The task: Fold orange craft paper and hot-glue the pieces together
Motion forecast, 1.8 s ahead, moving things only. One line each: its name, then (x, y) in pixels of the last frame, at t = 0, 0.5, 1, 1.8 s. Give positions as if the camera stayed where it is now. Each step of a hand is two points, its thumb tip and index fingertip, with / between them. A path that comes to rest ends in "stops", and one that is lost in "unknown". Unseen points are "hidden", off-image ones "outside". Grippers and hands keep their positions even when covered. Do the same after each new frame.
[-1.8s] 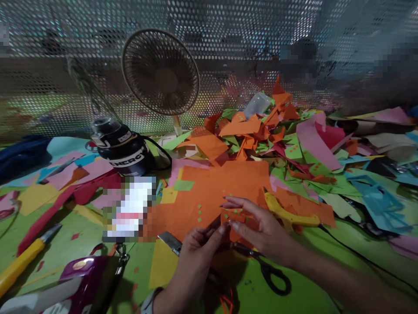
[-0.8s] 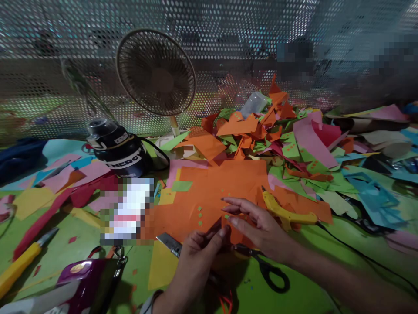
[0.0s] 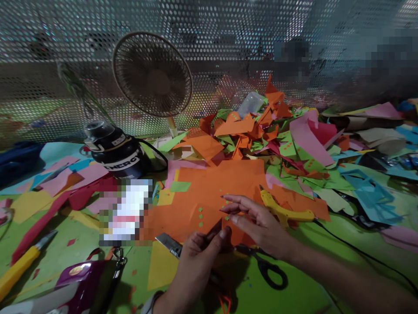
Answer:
left hand: (232, 230)/(232, 228) (235, 232)/(235, 237) (237, 234)/(233, 253) (236, 235)/(235, 253)

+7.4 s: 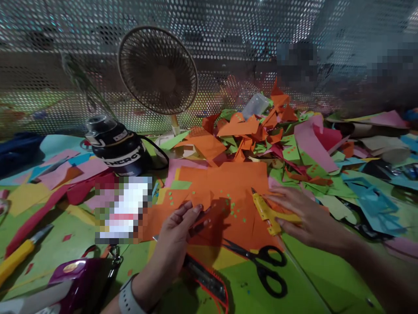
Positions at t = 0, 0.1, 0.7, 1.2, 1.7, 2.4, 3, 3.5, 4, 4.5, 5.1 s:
folded orange paper with green dots: (189, 203) (190, 203) (191, 201) (203, 209) (205, 211) (205, 212) (208, 212) (205, 216) (211, 209) (220, 219) (206, 213)
left hand: (201, 208)/(194, 207) (201, 208)/(194, 207) (204, 207)/(198, 206) (219, 219)/(215, 217) (225, 224)/(225, 220) (225, 225)/(226, 219) (227, 228)/(223, 223) (222, 221)/(221, 225) (220, 225)/(217, 220) (234, 238)/(232, 243) (219, 223)/(216, 223)
right hand: (274, 222)/(261, 199) (259, 226)/(247, 196) (235, 222)/(226, 199) (259, 186)/(223, 196) (238, 222)/(215, 206) (233, 239)/(214, 209) (231, 211)/(224, 195) (228, 221)/(221, 200) (231, 214)/(226, 193) (228, 214)/(221, 197) (279, 202)/(264, 187)

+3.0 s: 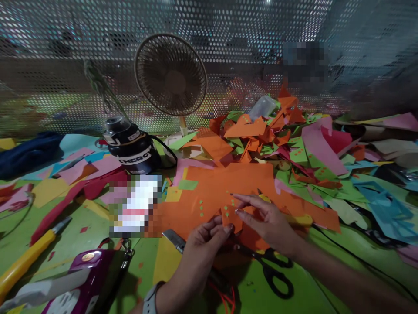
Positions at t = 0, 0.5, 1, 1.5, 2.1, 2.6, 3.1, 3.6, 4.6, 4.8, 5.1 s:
folded orange paper with green dots: (216, 210) (213, 214) (219, 208) (227, 217) (214, 211) (209, 206) (216, 208) (209, 204) (203, 203) stops
yellow hot glue gun: (285, 215) (285, 215) (285, 215) (285, 215) (285, 215) (278, 222) (308, 225) (306, 252) (258, 252) (258, 250) (258, 248)
left hand: (235, 226)/(230, 222) (229, 220)/(228, 223) (228, 223)/(224, 218) (242, 236)/(239, 241) (227, 221)/(223, 222) (217, 215)/(214, 213) (220, 212)/(218, 211) (221, 223)/(221, 217) (221, 219)/(221, 215) stops
right hand: (238, 210)/(231, 195) (235, 219)/(228, 199) (239, 213)/(233, 193) (235, 213)/(228, 196) (286, 204)/(271, 188) (297, 227)/(275, 208) (289, 225)/(276, 221) (273, 219)/(273, 222) (244, 232)/(237, 225) stops

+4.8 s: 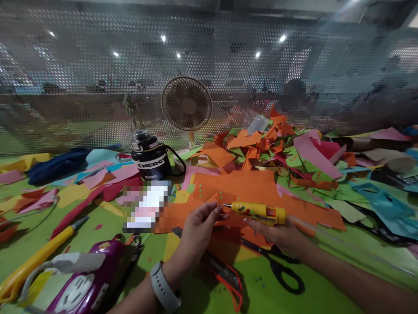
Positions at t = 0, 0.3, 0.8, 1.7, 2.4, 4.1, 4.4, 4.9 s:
yellow hot glue gun: (258, 213) (258, 210) (256, 211) (256, 212) (257, 212) hidden (291, 212) (299, 213)
left hand: (226, 208)/(227, 208) (225, 209)/(228, 207) (226, 209)/(228, 207) (225, 210)/(228, 208) (226, 210)/(227, 207) (216, 205)/(213, 205) stops

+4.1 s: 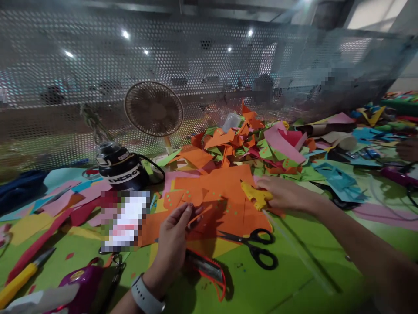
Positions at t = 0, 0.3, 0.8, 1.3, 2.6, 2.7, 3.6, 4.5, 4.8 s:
left hand: (195, 207)/(194, 206) (195, 206)/(193, 205) (195, 206)/(194, 205) (197, 206)/(196, 205) (209, 213)/(211, 213) (209, 213)/(211, 213) (208, 214)/(211, 214) (211, 216)/(212, 216) (214, 218)/(214, 217)

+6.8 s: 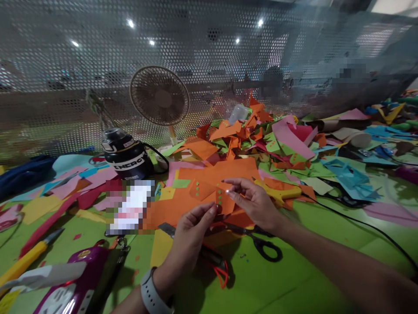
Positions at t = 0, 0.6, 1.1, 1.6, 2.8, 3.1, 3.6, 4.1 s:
folded orange paper with green dots: (210, 194) (210, 196) (209, 197) (208, 197) (218, 200) (219, 200) (228, 180) (210, 197)
left hand: (221, 209)/(220, 207) (221, 210)/(221, 212) (222, 211)/(221, 213) (222, 209)/(221, 211) (224, 211)/(219, 219) (221, 208)/(219, 218) (199, 193)/(211, 214) (202, 194)/(203, 197)
right hand: (229, 194)/(222, 183) (228, 196)/(221, 186) (228, 197)/(220, 186) (228, 196)/(222, 182) (223, 198)/(221, 182) (225, 198)/(221, 183) (235, 181)/(230, 172) (251, 166)/(243, 158)

